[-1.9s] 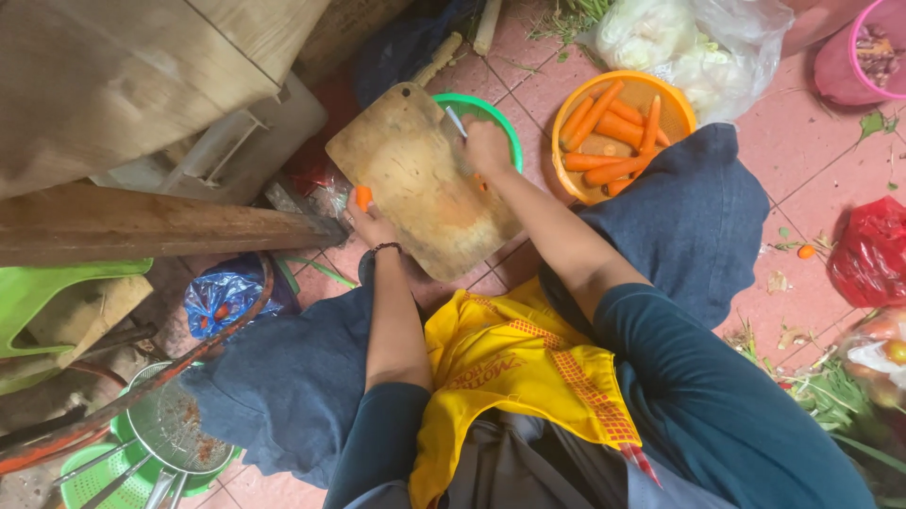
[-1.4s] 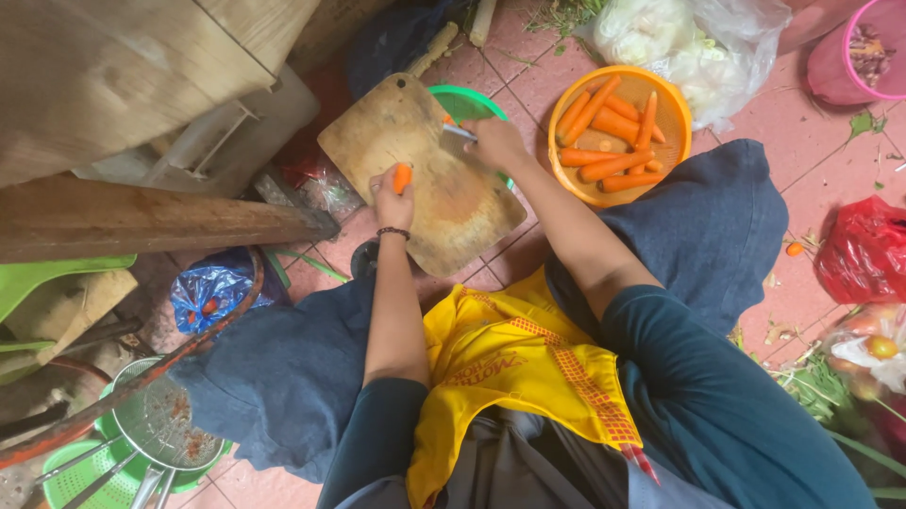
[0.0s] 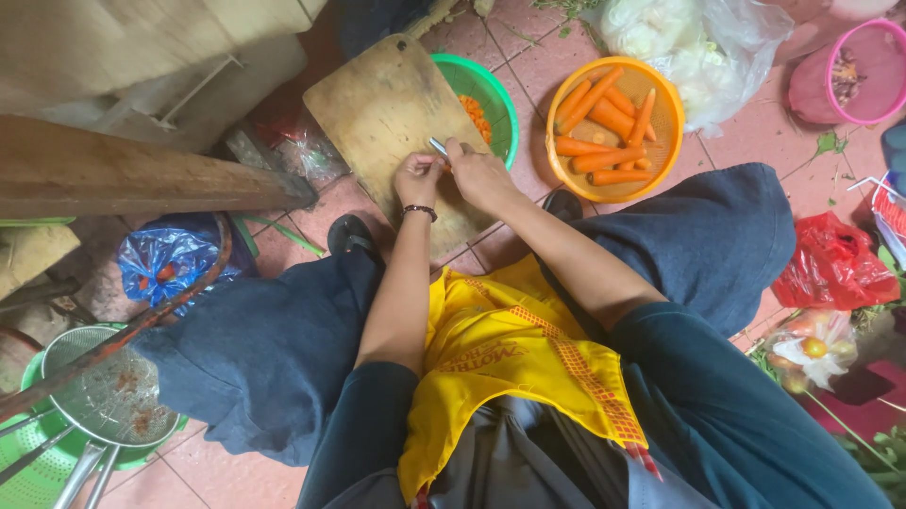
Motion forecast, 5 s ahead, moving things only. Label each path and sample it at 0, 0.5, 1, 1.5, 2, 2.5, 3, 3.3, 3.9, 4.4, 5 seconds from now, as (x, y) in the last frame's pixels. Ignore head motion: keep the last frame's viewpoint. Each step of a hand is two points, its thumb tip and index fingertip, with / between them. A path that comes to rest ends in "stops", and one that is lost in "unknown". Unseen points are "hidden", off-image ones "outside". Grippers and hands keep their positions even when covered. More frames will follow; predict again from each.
metal crinkle cutter: (440, 148) (447, 143) (438, 145) (430, 157) (432, 168) (436, 170) (459, 148) (458, 148) (452, 150) (447, 160) (448, 158)
left hand: (440, 159)/(435, 159) (445, 161)/(441, 161) (439, 169)/(434, 165) (437, 173)/(435, 169) (436, 175)/(427, 171) (434, 178)/(425, 172) (444, 183)/(447, 163) (448, 176)/(447, 158) (445, 176)/(445, 161) (441, 179)/(443, 167) (438, 181)/(440, 172)
right hand: (458, 164)/(458, 149) (458, 159)/(465, 140) (449, 163)/(455, 144) (452, 171)/(450, 159) (449, 182)/(449, 168) (449, 178)/(452, 166) (471, 164)/(474, 145) (465, 164)/(471, 150) (463, 168)/(466, 154) (461, 173)/(463, 157) (457, 171)/(459, 154)

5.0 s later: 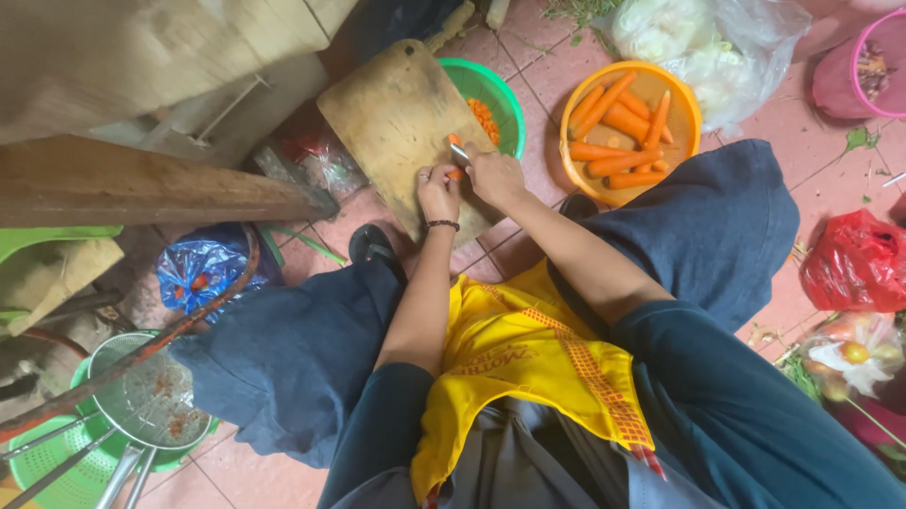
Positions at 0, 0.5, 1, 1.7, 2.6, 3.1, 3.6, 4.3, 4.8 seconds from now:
metal crinkle cutter: (460, 156) (449, 157) (467, 150) (459, 130) (450, 132) (441, 132) (457, 131) (442, 136) (476, 115)
short carrot chunk: (454, 175) (454, 178) (457, 173) (409, 115) (439, 151) (443, 153) (447, 156) (451, 156) (454, 156)
left hand: (451, 180)/(453, 170) (451, 177)/(449, 173) (451, 165)/(446, 164) (408, 116)/(401, 103) (442, 153)/(441, 144) (441, 152)/(440, 143) (444, 155)/(438, 146) (441, 156)/(441, 150) (441, 157)/(439, 136)
right hand: (469, 169)/(471, 152) (461, 170)/(465, 155) (472, 165)/(478, 146) (461, 152)/(461, 135) (461, 148)/(465, 131) (459, 147)/(459, 135) (462, 149)/(471, 129) (455, 152)/(459, 146) (480, 129)/(489, 107)

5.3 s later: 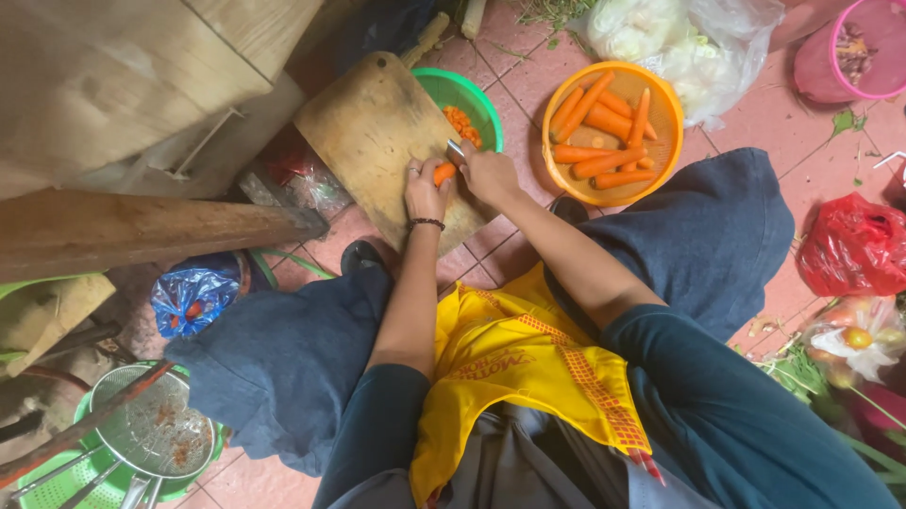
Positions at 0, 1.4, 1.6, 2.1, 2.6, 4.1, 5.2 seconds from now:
metal crinkle cutter: (454, 153) (438, 157) (447, 150) (440, 153) (434, 163) (438, 153) (476, 95)
left hand: (447, 181)/(442, 162) (437, 182)/(438, 166) (439, 183)/(437, 169) (438, 182)/(436, 171) (439, 179)/(438, 172) (435, 174)/(432, 165) (390, 186)/(369, 180)
right hand: (462, 168)/(469, 151) (456, 168)/(457, 160) (454, 167)/(462, 152) (452, 165)/(455, 159) (449, 171)/(452, 163) (448, 164)/(453, 158) (488, 106)/(492, 89)

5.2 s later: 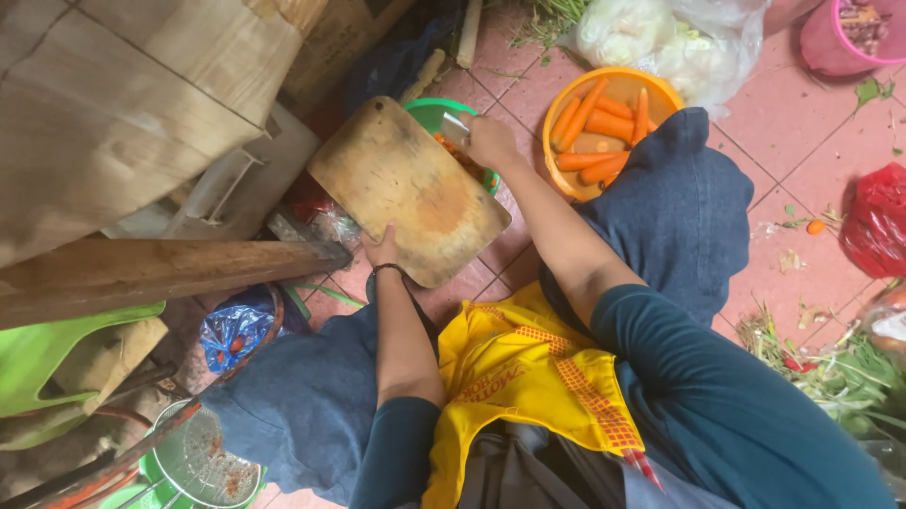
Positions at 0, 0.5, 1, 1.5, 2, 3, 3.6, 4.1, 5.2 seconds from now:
wooden cutting board: (408, 192) (406, 192) (428, 196) (453, 207) (452, 210) (456, 220) stops
metal crinkle cutter: (454, 129) (485, 149) (545, 136) (543, 159) (547, 160) (474, 187) (491, 169) (476, 169) (475, 167)
long tapered carrot: (583, 161) (583, 161) (583, 161) (583, 161) (585, 161) (450, 200) (456, 213) stops
left hand: (392, 221)/(372, 217) (390, 221)/(370, 213) (405, 223)/(388, 211) (418, 221)/(405, 210) (418, 226)/(403, 210) (445, 211)/(431, 189) (454, 230)/(444, 217) (453, 222)/(441, 209) (453, 221)/(442, 208)
right hand: (467, 137)/(469, 121) (496, 153)/(501, 145) (550, 130)/(560, 131) (546, 146)/(545, 151) (551, 142)/(546, 148) (471, 168)/(457, 179) (491, 181)/(501, 173) (490, 185)/(490, 176) (488, 182)/(487, 170)

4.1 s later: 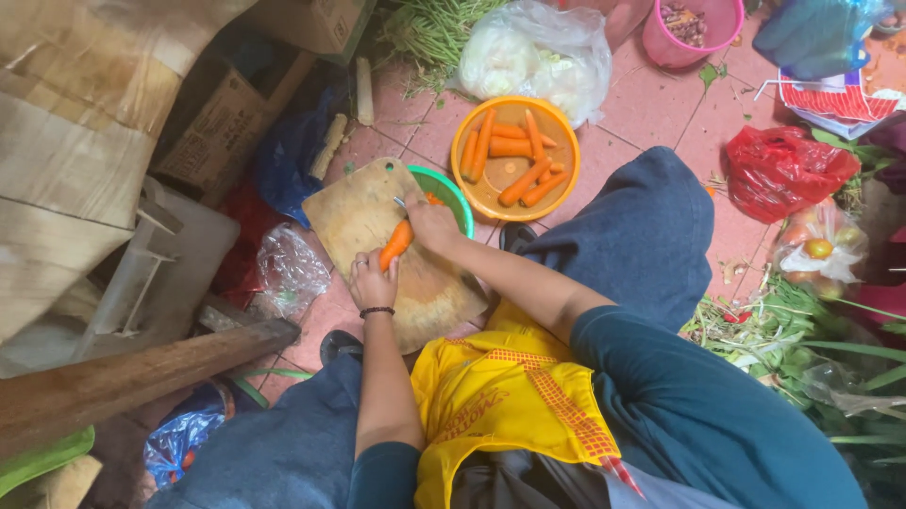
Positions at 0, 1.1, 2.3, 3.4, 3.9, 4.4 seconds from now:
metal crinkle cutter: (402, 204) (401, 202) (406, 200) (389, 227) (391, 230) (418, 162)
long tapered carrot: (396, 243) (396, 245) (404, 260) (381, 272) (379, 274) (373, 257)
left hand: (395, 258)/(380, 249) (395, 257)/(382, 248) (364, 262)/(329, 259) (402, 253)/(395, 240) (403, 251)/(398, 241) (381, 256)/(347, 234)
right hand: (419, 215)/(417, 206) (418, 212)/(413, 201) (427, 215)/(414, 194) (413, 239)/(401, 222) (411, 242)/(402, 228) (429, 178)/(428, 166)

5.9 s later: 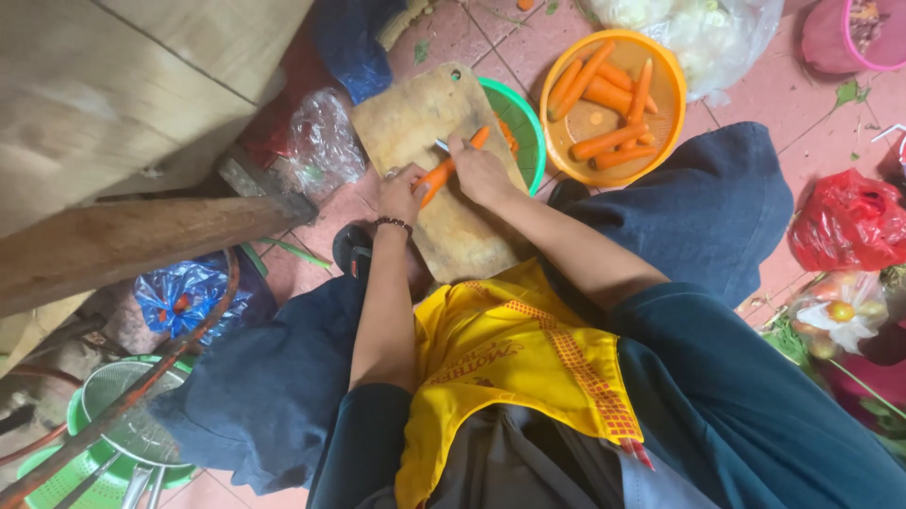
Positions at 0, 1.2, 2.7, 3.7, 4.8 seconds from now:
metal crinkle cutter: (443, 147) (442, 155) (456, 169) (441, 157) (437, 163)
left hand: (427, 186)/(423, 175) (449, 197)/(433, 177) (443, 186)/(437, 182) (453, 196)/(453, 188) (440, 184)/(432, 178)
right hand: (467, 169)/(457, 146) (453, 172)/(452, 149) (468, 190)/(462, 159) (456, 183)/(442, 136) (454, 185)/(439, 142)

